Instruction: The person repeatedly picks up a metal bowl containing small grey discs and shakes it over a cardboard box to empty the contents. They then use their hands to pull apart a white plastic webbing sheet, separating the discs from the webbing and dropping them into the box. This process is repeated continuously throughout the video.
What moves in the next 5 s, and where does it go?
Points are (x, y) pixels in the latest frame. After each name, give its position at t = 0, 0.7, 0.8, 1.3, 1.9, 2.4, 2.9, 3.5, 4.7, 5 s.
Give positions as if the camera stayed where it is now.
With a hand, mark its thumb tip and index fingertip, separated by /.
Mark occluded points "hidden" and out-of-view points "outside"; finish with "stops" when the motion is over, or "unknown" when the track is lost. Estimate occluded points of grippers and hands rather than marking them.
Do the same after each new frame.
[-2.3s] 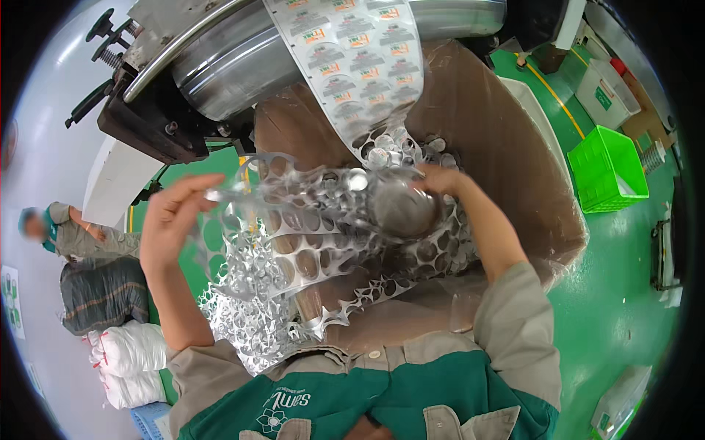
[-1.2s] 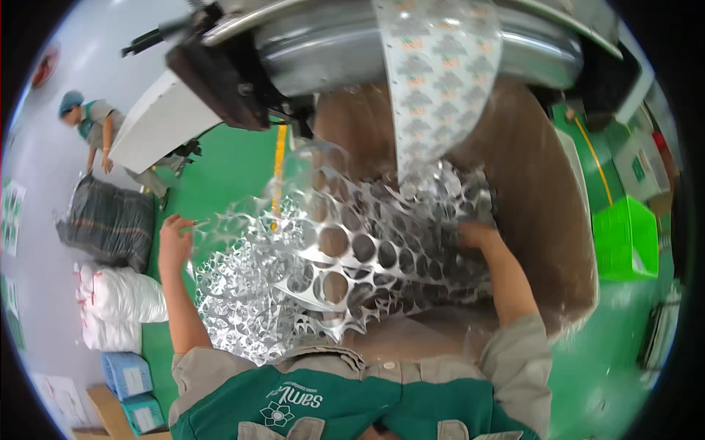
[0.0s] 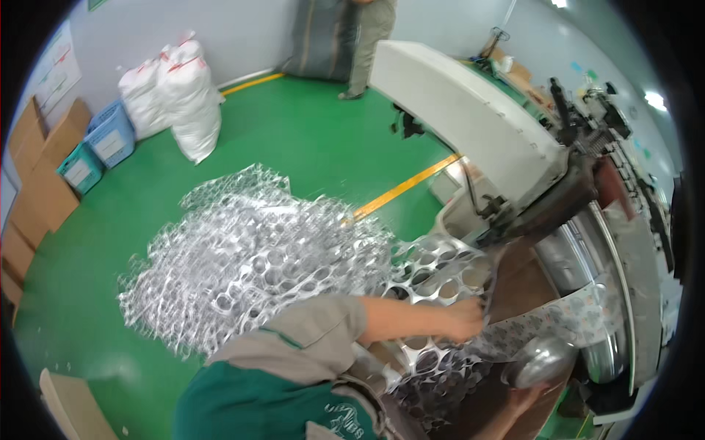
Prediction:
stainless steel bowl: (540, 363) (463, 394) (453, 391) (456, 398) (451, 396) (500, 381) (434, 402) (548, 341) (459, 382) (502, 340)
perforated silver foil webbing: (435, 291) (437, 282) (431, 281) (438, 281) (438, 280) (440, 279) (438, 280) (452, 319) (444, 330) (438, 326)
left hand: (459, 337)/(459, 331) (463, 339)/(472, 324) (463, 338)/(473, 322) (458, 327)/(458, 320) (459, 327)/(461, 316) (455, 332)/(454, 326) (457, 340)/(460, 329) (495, 268)/(488, 265) (434, 310)/(454, 283) (423, 326)/(445, 284)
right hand: (538, 384)/(535, 370) (475, 381)/(481, 371) (471, 380)/(477, 370) (454, 399)/(464, 389) (456, 397)/(466, 394) (529, 378)/(525, 374) (449, 380)/(453, 377) (563, 369)/(559, 347) (472, 375)/(473, 360) (514, 369)/(508, 360)

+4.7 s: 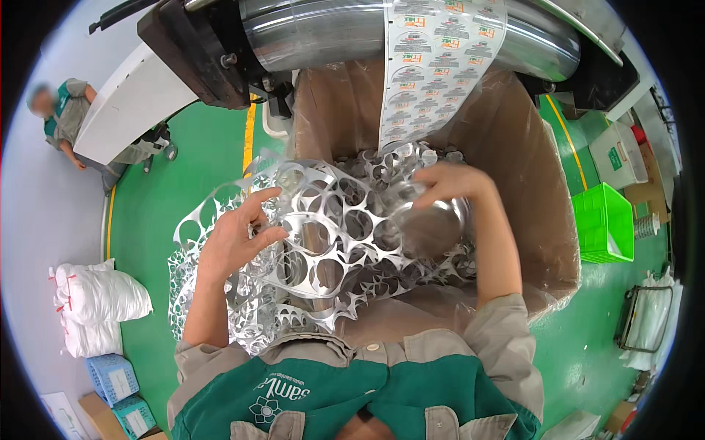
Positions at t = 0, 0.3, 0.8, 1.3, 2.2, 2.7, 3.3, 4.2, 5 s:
stainless steel bowl: (430, 223) (434, 140) (406, 133) (412, 209) (398, 140) (415, 213) (441, 235) (413, 124) (437, 203)
perforated silver foil webbing: (319, 231) (317, 231) (332, 239) (328, 230) (340, 253) (323, 247) (255, 228) (324, 194) (362, 198)
left hand: (284, 235)/(275, 192) (297, 253)/(283, 194) (248, 233)/(271, 208) (226, 222)/(256, 190) (266, 251)/(257, 233) (195, 225)/(187, 199) (93, 239)/(88, 220) (290, 156)/(293, 134) (349, 189)/(351, 176)
right hand: (430, 207)/(421, 191) (476, 150)/(463, 147) (468, 115)/(447, 103) (425, 210)/(430, 194) (448, 125)/(431, 116) (406, 208)/(410, 188) (427, 217)/(431, 203) (487, 121)/(462, 107) (455, 183)/(465, 183)

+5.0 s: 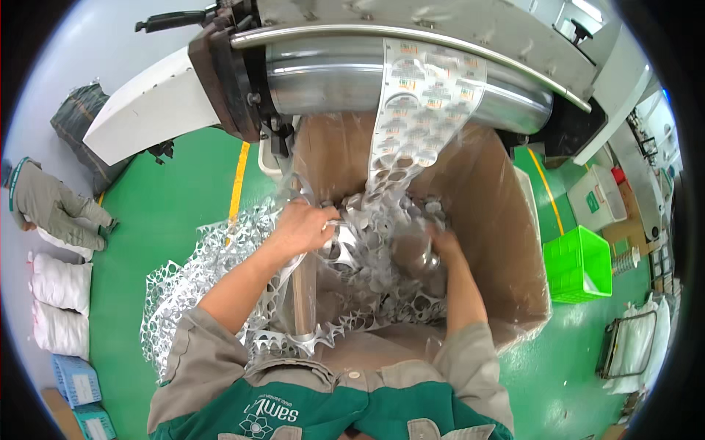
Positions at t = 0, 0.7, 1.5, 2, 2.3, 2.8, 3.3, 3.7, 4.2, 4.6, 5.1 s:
stainless steel bowl: (416, 249) (389, 191) (415, 287) (427, 289) (428, 289) (425, 290) (422, 290) stops
perforated silver foil webbing: (347, 236) (341, 236) (346, 249) (344, 244) (346, 247) (351, 246) stops
left hand: (336, 227)/(339, 216) (340, 223)/(338, 215) (337, 218)/(336, 213) (343, 216)/(340, 208) stops
right hand: (434, 229)/(443, 230) (406, 210)/(413, 197) (409, 280)/(410, 261) (412, 287)/(413, 265) (413, 288)/(416, 268) (404, 286)/(406, 268) (404, 286)/(407, 271) (408, 284)/(412, 270) (410, 287)/(414, 271) (407, 288)/(412, 272) (410, 283)/(415, 267)

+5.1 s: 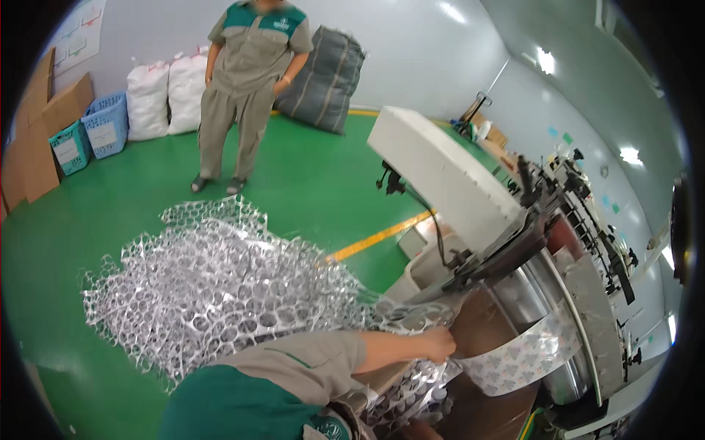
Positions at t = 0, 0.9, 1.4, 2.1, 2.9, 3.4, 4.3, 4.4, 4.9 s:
stainless steel bowl: (397, 436) (398, 437) (395, 437) (394, 435) (449, 415) (419, 432) (421, 435) (457, 388) (431, 438)
perforated silver foil webbing: (419, 374) (414, 377) (413, 376) (410, 374) (417, 383) (429, 385) (440, 347) (440, 335) (399, 315)
left hand: (438, 355)/(439, 349) (437, 358)/(438, 350) (437, 356)/(437, 349) (437, 355)/(436, 349) (435, 361)/(435, 353) (442, 361)/(441, 354) (452, 291)/(448, 295) (451, 289)/(447, 292) (392, 190)/(395, 189)
right hand: (400, 425)/(409, 420) (401, 427)/(406, 421) (399, 427)/(403, 420) (401, 426)/(405, 420) (461, 414)/(467, 413) (414, 431)/(423, 427) (426, 424)/(433, 420) (486, 391)/(485, 380) (422, 420)/(428, 414)

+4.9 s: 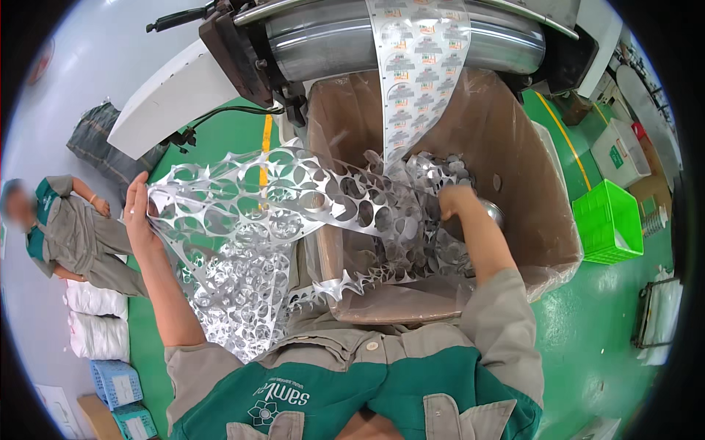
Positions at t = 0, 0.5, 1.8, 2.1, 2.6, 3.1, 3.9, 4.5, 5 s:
stainless steel bowl: (474, 220) (451, 237) (388, 114) (438, 236) (388, 193) (445, 216) (402, 183) (425, 214) (492, 232)
perforated silver foil webbing: (281, 200) (263, 210) (350, 220) (310, 230) (272, 214) (323, 226) (340, 238) (329, 235) (349, 229)
left hand: (142, 181)/(147, 172) (119, 202)/(120, 194) (284, 198)/(298, 181) (209, 201)/(219, 184) (154, 190)/(153, 171) (196, 201)/(188, 181) (309, 251)/(302, 230) (269, 244)/(272, 237) (230, 277)/(232, 267)
right hand: (445, 217)/(446, 204) (433, 221)/(439, 211) (462, 101)/(435, 96) (428, 214)/(442, 213) (424, 153)/(412, 160) (434, 205)/(437, 189) (428, 148)/(414, 143) (428, 188)/(425, 180) (455, 226)/(461, 215)

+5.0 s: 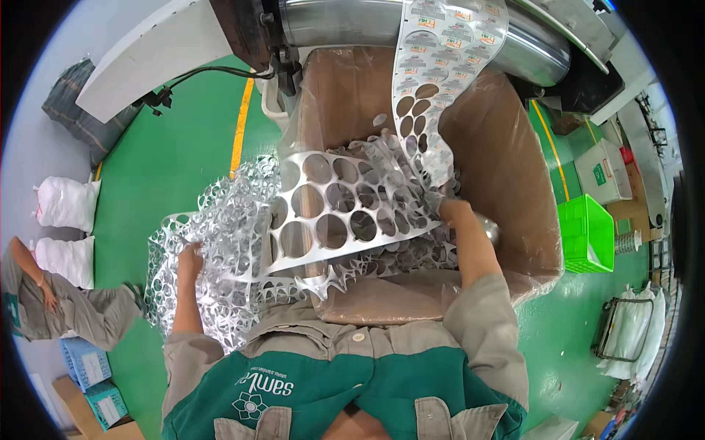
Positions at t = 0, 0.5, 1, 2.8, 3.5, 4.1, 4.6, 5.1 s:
stainless steel bowl: (474, 229) (398, 149) (386, 160) (413, 213) (407, 193) (438, 179) (447, 131) (494, 197)
perforated silver foil webbing: (325, 209) (314, 216) (279, 224) (325, 198) (248, 93) (368, 192) (396, 243) (379, 215)
left hand: (198, 255)/(199, 244) (258, 224)/(256, 192) (160, 209)/(160, 190) (255, 179)/(266, 164) unknown
right hand: (437, 218)/(444, 207) (449, 136)/(427, 133) (430, 134)/(412, 127) (418, 191)/(419, 185) (418, 187)/(420, 171) (429, 167)/(440, 152) (496, 106)/(482, 105) (492, 179)/(502, 168)

